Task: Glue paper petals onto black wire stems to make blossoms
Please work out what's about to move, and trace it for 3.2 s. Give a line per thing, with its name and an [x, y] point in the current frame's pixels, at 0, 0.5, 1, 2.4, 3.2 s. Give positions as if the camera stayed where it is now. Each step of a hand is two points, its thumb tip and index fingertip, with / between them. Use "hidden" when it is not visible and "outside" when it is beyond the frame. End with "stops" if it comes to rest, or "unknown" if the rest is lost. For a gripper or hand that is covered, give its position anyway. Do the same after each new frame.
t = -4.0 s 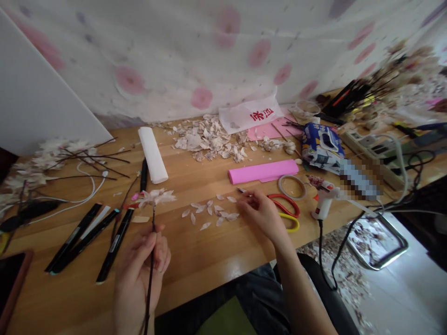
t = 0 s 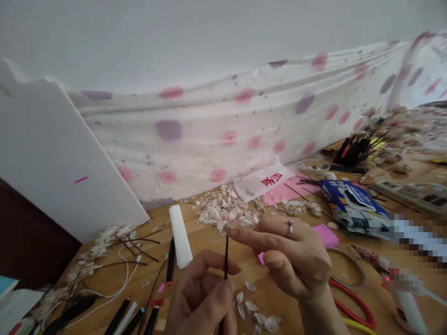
black wire stem with paper blossom: hidden hidden [230, 265] [221, 265] [207, 269]
right hand: [265, 257]/[224, 234] [271, 256]/[225, 235] [274, 255]/[230, 245] unknown

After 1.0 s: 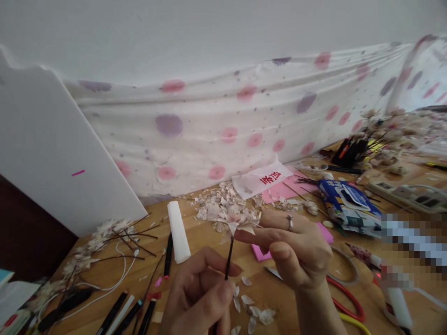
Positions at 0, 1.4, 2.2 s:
black wire stem with paper blossom: [229, 259] [221, 259] [207, 262]
left hand: [227, 273]/[237, 276] [221, 263]/[233, 269] [205, 264]/[223, 266]

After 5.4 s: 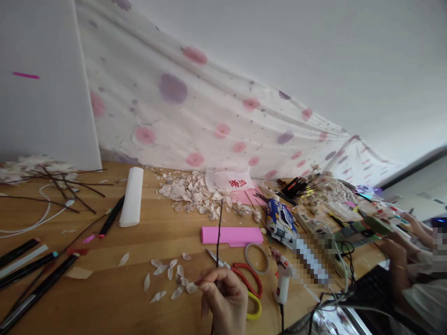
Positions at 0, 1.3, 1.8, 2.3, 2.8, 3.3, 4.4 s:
black wire stem with paper blossom: [218, 249] [223, 241] [241, 243] [243, 245] [244, 244] [244, 242] [237, 247]
right hand: [201, 279]/[200, 286] [224, 251]/[211, 256] [236, 255]/[219, 249] [237, 255]/[224, 246] [238, 255]/[225, 245] [238, 258]/[227, 245] [235, 263]/[223, 253]

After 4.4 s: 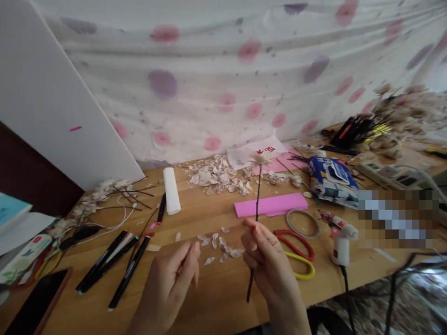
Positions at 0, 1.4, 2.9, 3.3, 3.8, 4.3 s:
black wire stem with paper blossom: [256, 216] [250, 218] [213, 234] [204, 234] [208, 243] [230, 251]
left hand: [195, 246]/[194, 281] [209, 255]/[222, 265] [218, 240]/[225, 239] [209, 236]/[214, 236] [211, 241]/[216, 243] [240, 260]/[241, 264]
right hand: [255, 230]/[244, 223] [265, 226]/[272, 265] [214, 303]/[224, 295] [310, 255]/[317, 265] [324, 252]/[325, 276] [278, 248]/[282, 301]

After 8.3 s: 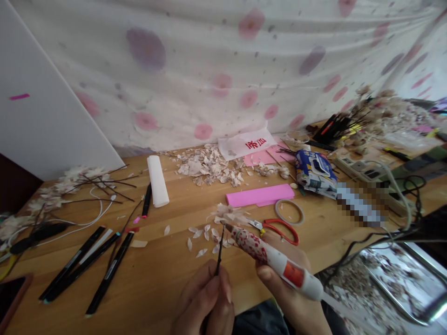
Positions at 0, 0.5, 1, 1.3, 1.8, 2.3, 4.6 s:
black wire stem with paper blossom: [219, 256] [206, 245] [196, 237] [152, 236] [143, 246] [145, 244] [143, 251]
white hot glue gun: [276, 261] [329, 221] [337, 221] [322, 219] stops
right hand: [255, 268]/[263, 275] [311, 225]/[315, 227] [322, 221]/[332, 225] [349, 243]/[385, 249] [241, 232]/[239, 231] [235, 242]/[236, 249] [276, 226]/[276, 221]

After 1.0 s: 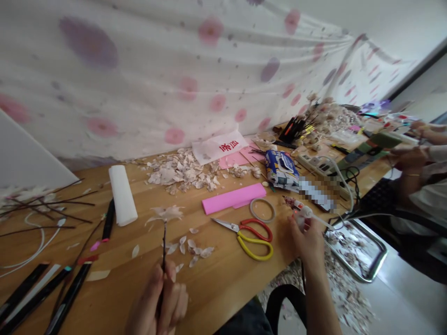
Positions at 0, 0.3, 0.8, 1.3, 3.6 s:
black wire stem with paper blossom: [164, 256] [108, 266] [97, 280] [98, 278] [96, 288]
white hot glue gun: [300, 213] [287, 215] stops
left hand: [155, 267]/[166, 285] [112, 265]/[117, 274] [102, 275]/[104, 283] [105, 274]/[106, 281] [103, 276]/[99, 290]
right hand: [290, 214]/[298, 216] [310, 232]/[337, 232] [218, 238]/[215, 238] [213, 249]/[214, 256] [247, 230]/[246, 224]

